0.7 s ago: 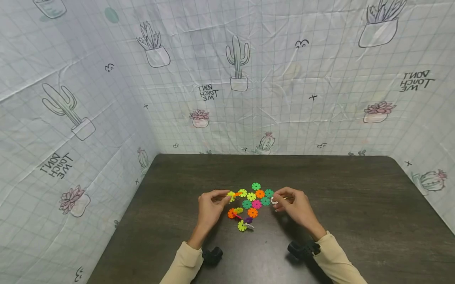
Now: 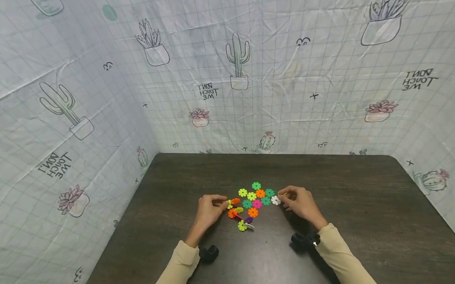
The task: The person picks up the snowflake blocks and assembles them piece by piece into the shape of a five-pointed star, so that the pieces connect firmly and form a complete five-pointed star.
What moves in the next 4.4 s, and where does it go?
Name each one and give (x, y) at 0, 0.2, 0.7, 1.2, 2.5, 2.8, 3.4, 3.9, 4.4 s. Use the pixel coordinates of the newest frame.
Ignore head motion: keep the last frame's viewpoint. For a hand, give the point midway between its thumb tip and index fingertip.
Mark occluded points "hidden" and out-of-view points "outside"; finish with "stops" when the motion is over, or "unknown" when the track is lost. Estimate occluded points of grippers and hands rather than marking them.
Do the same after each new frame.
yellow snowflake block: (243, 192) (243, 192) (243, 192) (243, 192) (245, 192) (247, 195) (254, 202) stops
white snowflake block: (275, 200) (275, 200) (277, 201) (285, 202) (277, 201) (272, 201) (265, 202) (263, 204) (262, 205)
left hand: (236, 200) (235, 198) (245, 189) (252, 191) (253, 193) (255, 196) (260, 202) (262, 205) (264, 206)
right hand: (285, 196) (283, 197) (284, 201) (291, 202) (287, 199) (282, 199) (274, 198) (273, 201) (271, 202)

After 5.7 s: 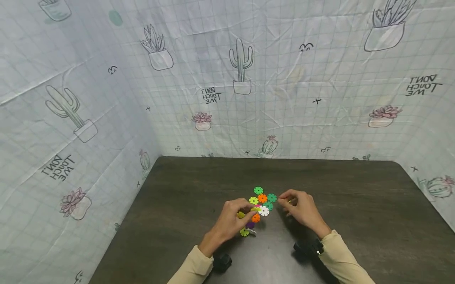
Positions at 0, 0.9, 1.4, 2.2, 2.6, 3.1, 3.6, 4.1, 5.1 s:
yellow snowflake block: (257, 209) (255, 205) (258, 210) (260, 212) (260, 212) (260, 212) (259, 212) (241, 192) (228, 199)
white snowflake block: (264, 211) (260, 208) (264, 211) (266, 213) (266, 213) (265, 212) (263, 212) (248, 196) (233, 199)
yellow snowflake block: hidden (285, 204) (279, 209) (268, 211) (268, 211) (267, 213) (264, 214) (247, 191) (231, 195)
left hand: (265, 211) (263, 205) (266, 211) (268, 214) (268, 214) (268, 214) (267, 213) (249, 192) (234, 195)
right hand: (286, 199) (292, 204) (289, 206) (278, 208) (277, 208) (275, 209) (273, 210) (279, 201) (276, 204)

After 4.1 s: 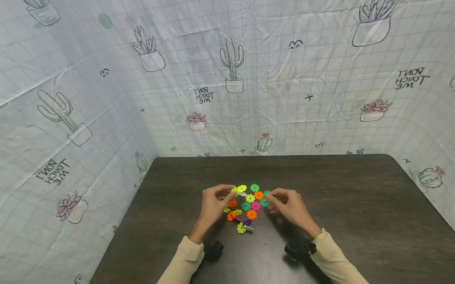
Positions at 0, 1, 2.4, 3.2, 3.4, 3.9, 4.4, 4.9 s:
yellow snowflake block: (235, 190) (224, 197) hidden hidden hidden hidden (221, 198) (221, 198)
white snowflake block: (242, 194) (229, 197) hidden hidden hidden hidden hidden (227, 196)
yellow snowflake block: (242, 189) (227, 193) hidden hidden (226, 192) stops
left hand: (244, 190) (230, 194) (256, 204) (257, 198) (257, 201) (259, 206) stops
right hand: (274, 198) (272, 201) (280, 205) (273, 200) (271, 201) (268, 203) stops

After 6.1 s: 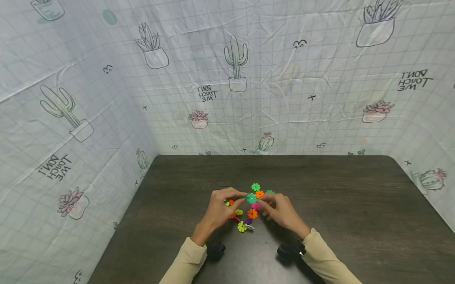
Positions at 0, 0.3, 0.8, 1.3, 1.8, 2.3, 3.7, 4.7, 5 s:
teal snowflake block: (247, 196) (244, 195) (238, 190) (242, 193) hidden hidden hidden (239, 195) (240, 194)
orange snowflake block: (252, 214) (252, 214) (255, 216) (259, 207) (259, 201) (257, 202) (254, 208) (246, 197) (247, 196)
left hand: (254, 198) (254, 195) (248, 190) (250, 194) (254, 200) (255, 203) (256, 207) (248, 193) (248, 193)
right hand: (264, 202) (258, 213) (262, 215) (268, 205) (267, 197) (265, 199) (261, 205) stops

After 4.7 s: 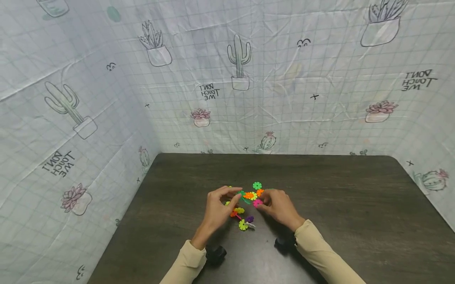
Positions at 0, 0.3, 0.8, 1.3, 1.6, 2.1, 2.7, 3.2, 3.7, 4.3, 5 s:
teal snowflake block: (241, 193) (242, 192) (242, 194) (244, 196) (245, 197) (246, 198) (247, 199) stops
teal snowflake block: (246, 200) (246, 200) (246, 202) (248, 204) (248, 205) (250, 206) (251, 207) stops
orange snowflake block: (248, 196) (249, 195) (249, 197) (252, 199) (252, 199) (254, 201) (254, 202) stops
left hand: (250, 192) (250, 192) (251, 193) (252, 194) (253, 195) (254, 196) (255, 198) stops

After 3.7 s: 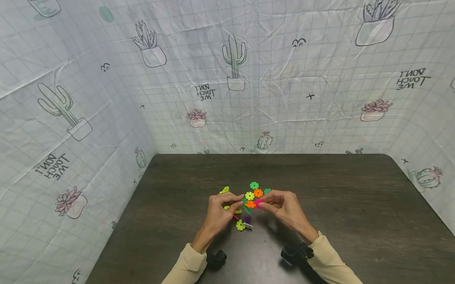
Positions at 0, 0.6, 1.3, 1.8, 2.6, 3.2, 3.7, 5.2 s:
teal snowflake block: (245, 201) (244, 201) (243, 203) (236, 199) (220, 196) (222, 190) (223, 191) (231, 202)
teal snowflake block: (247, 210) (246, 209) (246, 211) hidden hidden hidden hidden (233, 209)
orange snowflake block: (250, 204) (250, 204) (249, 205) (245, 201) (228, 196) (228, 194) (229, 195) (239, 206)
pink snowflake block: (258, 203) (257, 202) (256, 204) (253, 202) (237, 197) (236, 198) (236, 199) (246, 207)
yellow, white and purple snowflake block assembly: (245, 224) (245, 224) (245, 224) (245, 224) (242, 224) (247, 224) (254, 217) (256, 202)
left hand: (252, 200) (251, 200) (251, 201) (252, 199) (240, 194) (239, 190) (241, 192) (251, 205)
right hand: (267, 204) (265, 204) (264, 205) (261, 203) (246, 218) (253, 223) (257, 216) (263, 200)

